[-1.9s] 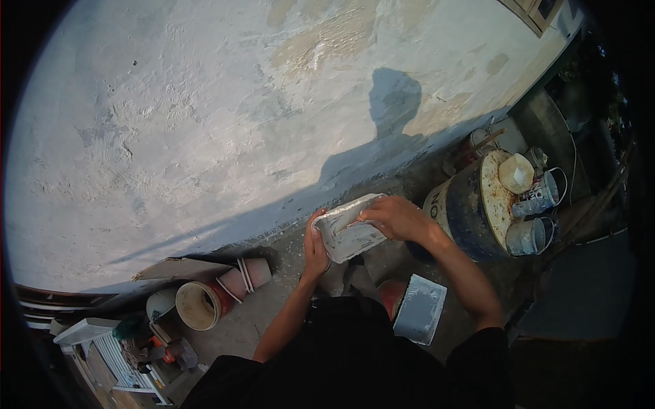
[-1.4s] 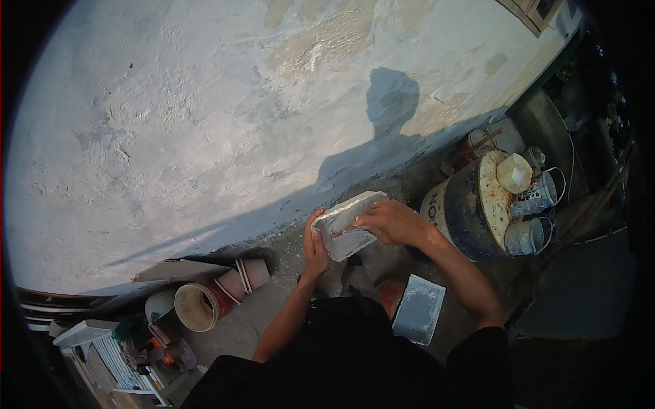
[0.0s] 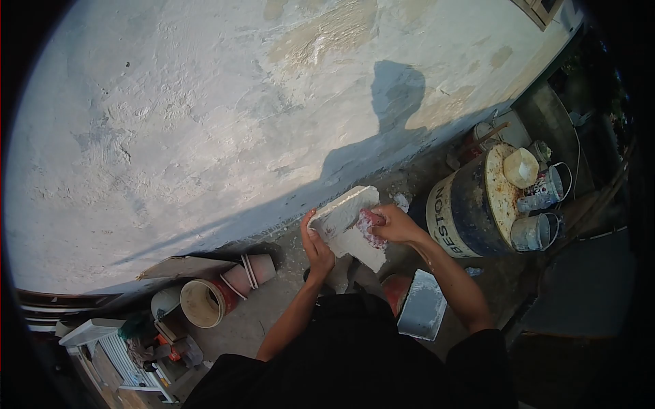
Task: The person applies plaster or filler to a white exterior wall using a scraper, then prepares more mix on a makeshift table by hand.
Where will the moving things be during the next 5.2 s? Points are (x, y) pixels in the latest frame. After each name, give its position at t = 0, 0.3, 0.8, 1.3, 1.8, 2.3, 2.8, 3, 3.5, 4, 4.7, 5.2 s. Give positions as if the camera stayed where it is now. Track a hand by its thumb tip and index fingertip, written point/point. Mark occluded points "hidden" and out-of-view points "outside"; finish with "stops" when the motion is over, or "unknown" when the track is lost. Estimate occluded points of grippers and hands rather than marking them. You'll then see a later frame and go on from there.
white rectangular plaster tub: (343, 220) (342, 220) (345, 218) (344, 216) (346, 216) (343, 214) (343, 212) (343, 213) (337, 209) (310, 211) (296, 214) (304, 214)
wide scraper with red handle: (366, 237) (364, 237) (361, 238) (362, 239) (361, 235) (360, 231) (358, 229) (359, 230) (360, 226) (360, 107) (292, 97) (304, 72)
left hand: (310, 229)/(313, 211) (308, 229)/(311, 212) (311, 228)/(315, 211) (308, 230)/(312, 212) (311, 227)/(315, 210) (311, 225)/(313, 208) (310, 223)/(314, 207) (309, 222)/(313, 206) (300, 220)/(306, 205) (273, 224)/(283, 215) (258, 227)/(268, 213) (264, 226)/(275, 216)
right hand: (371, 231)/(370, 224) (370, 233)/(368, 226) (364, 234)/(360, 224) (363, 236)/(357, 227) (364, 232)/(357, 222) (362, 229)/(354, 219) (360, 227)/(353, 218) (363, 228)/(354, 219) (364, 222)/(357, 214) (364, 122)/(371, 110) (286, 127)/(289, 114) (292, 96)/(294, 88)

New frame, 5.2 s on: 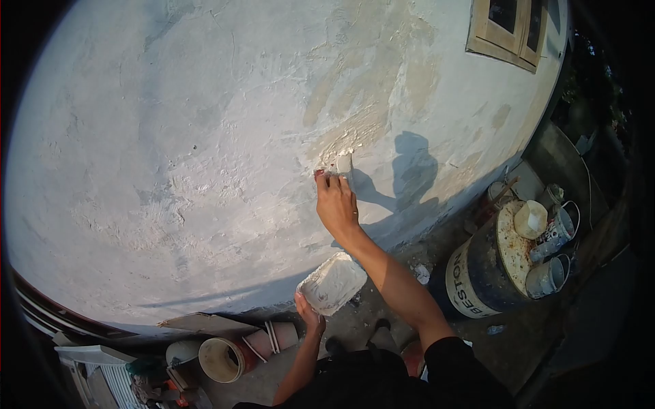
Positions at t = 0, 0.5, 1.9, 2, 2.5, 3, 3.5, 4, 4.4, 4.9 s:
wide scraper with red handle: (334, 168) (361, 191) (348, 175) (351, 177) (394, 171) (356, 147) (331, 174) (362, 177) (399, 146) (371, 154)
right hand: (325, 188)/(327, 181) (369, 198)/(372, 191) (358, 174)/(359, 168) (360, 174)/(363, 169) (402, 178)/(406, 177) (350, 168)/(354, 156) (329, 191)/(331, 182) (369, 196)/(370, 186) (400, 154)/(404, 144) (373, 168)/(376, 157)

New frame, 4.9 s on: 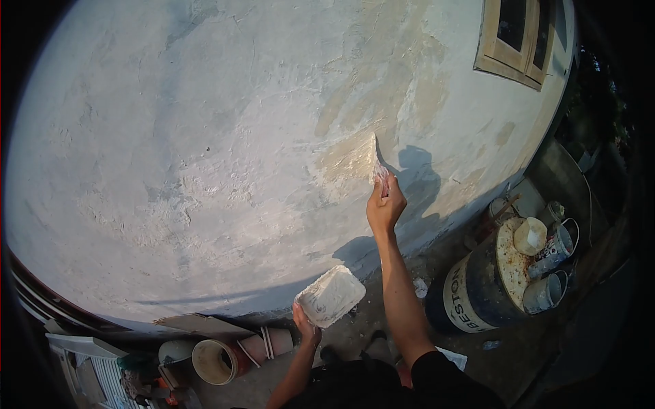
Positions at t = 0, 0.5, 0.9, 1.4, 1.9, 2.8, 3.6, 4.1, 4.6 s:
white rectangular plaster tub: (331, 297) (321, 298) (319, 299) (322, 296) (326, 293) (324, 299) (319, 305) (326, 301) (320, 301)
wide scraper with red handle: (379, 167) (320, 174) (374, 148) (339, 189) (358, 143) (374, 156) (378, 170) (338, 203) (338, 207)
left hand: (295, 304)/(305, 297) (287, 307)/(297, 298) (284, 310)/(292, 302) (287, 302)/(297, 296) (291, 301)/(300, 293) (290, 307)/(299, 298) (285, 315)/(291, 305) (294, 314)/(300, 305) (297, 314)/(291, 305)
right hand: (380, 180)/(383, 170) (316, 195)/(319, 181) (371, 171)/(372, 158) (345, 209)/(339, 198) (369, 165)/(359, 153) (376, 176)/(373, 166) (371, 187)/(373, 175) (335, 225)/(335, 213) (346, 210)/(351, 209)

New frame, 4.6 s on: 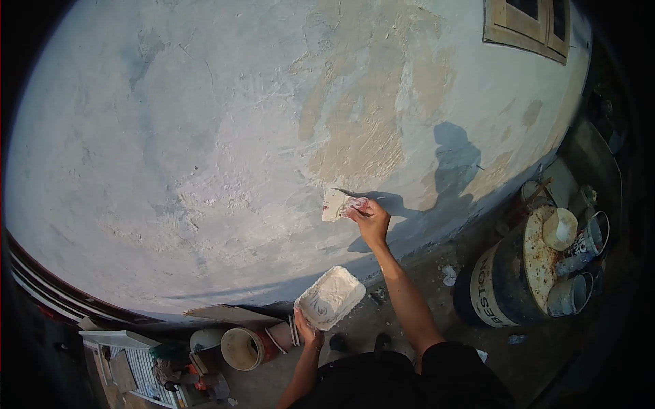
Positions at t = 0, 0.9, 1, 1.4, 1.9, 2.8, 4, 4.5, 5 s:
wide scraper with red handle: (343, 206) (404, 186) (417, 178) (357, 189) (412, 163) (395, 98) (352, 182) (394, 71) (327, 200)
left hand: (307, 311)/(302, 301) (282, 295)/(300, 287) (284, 295)/(301, 288) (283, 298)/(300, 290) (288, 305)/(298, 294) (293, 308)/(305, 302) (302, 304)/(313, 297) stops
right hand: (351, 209)/(357, 207) (410, 199)/(416, 189) (416, 190)/(422, 178) (354, 209)/(358, 198) (406, 179)/(412, 168) (404, 124)/(402, 110) (358, 202)/(351, 194) (407, 102)/(402, 90) (338, 218)/(330, 211)

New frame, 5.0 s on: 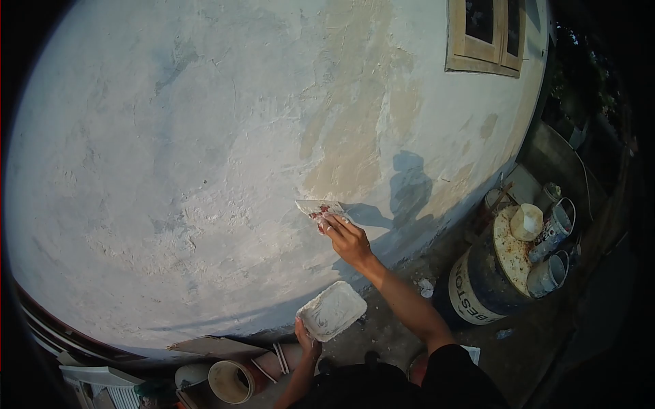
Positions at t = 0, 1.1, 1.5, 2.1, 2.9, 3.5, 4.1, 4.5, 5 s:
white rectangular plaster tub: (333, 311) (326, 316) (322, 316) (324, 314) (320, 318) (319, 317) (322, 315) (333, 306) (372, 306)
wide scraper with red handle: (322, 213) (318, 234) (367, 229) (350, 228) (320, 213) (378, 162) (352, 182) (329, 201) (422, 300)
left hand: (298, 319)/(309, 312) (292, 322)/(304, 315) (286, 322)/(300, 314) (290, 320)/(303, 313) (295, 326)/(297, 320) (286, 324)/(299, 316) (286, 322)/(301, 313) (298, 313)/(310, 306) (339, 307)/(344, 297)
right hand: (333, 228)/(326, 221) (329, 249)/(325, 243) (374, 232)/(378, 228) (353, 236)/(358, 232) (317, 235)/(319, 221) (380, 182)/(381, 169) (359, 201)/(358, 191) (340, 219)/(334, 208) (431, 299)/(431, 290)

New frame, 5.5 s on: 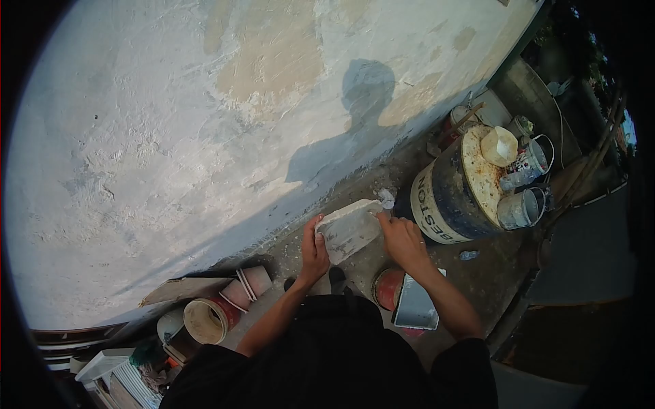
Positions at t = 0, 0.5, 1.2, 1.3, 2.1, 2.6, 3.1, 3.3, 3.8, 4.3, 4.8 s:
white rectangular plaster tub: (349, 231) (348, 230) (344, 232) (342, 231) (336, 231) (338, 230) (322, 235) (315, 240) (310, 266) stops
wide scraper with red handle: (383, 215) (383, 216) (379, 232) (373, 237) (351, 251) (349, 247) (360, 228) (369, 200) (317, 184) (309, 184) (321, 179)
left hand: (318, 232)/(321, 217) (316, 231)/(317, 217) (313, 238)/(313, 223) (311, 237)/(312, 222) (302, 240)/(303, 226) (305, 239)/(308, 223) (291, 241)/(298, 231) (286, 247)/(292, 239) (295, 275)/(289, 269) (287, 267)/(285, 264) (289, 269)/(285, 265)
right hand: (391, 231)/(385, 216) (393, 225)/(385, 212) (387, 226)/(387, 218) (382, 230)/(382, 225) (353, 248)/(351, 243) (353, 244)/(350, 238) (367, 224)/(364, 215) (375, 201)/(374, 196) (317, 189)/(319, 188) (306, 190)/(309, 189) (320, 185)/(321, 183)

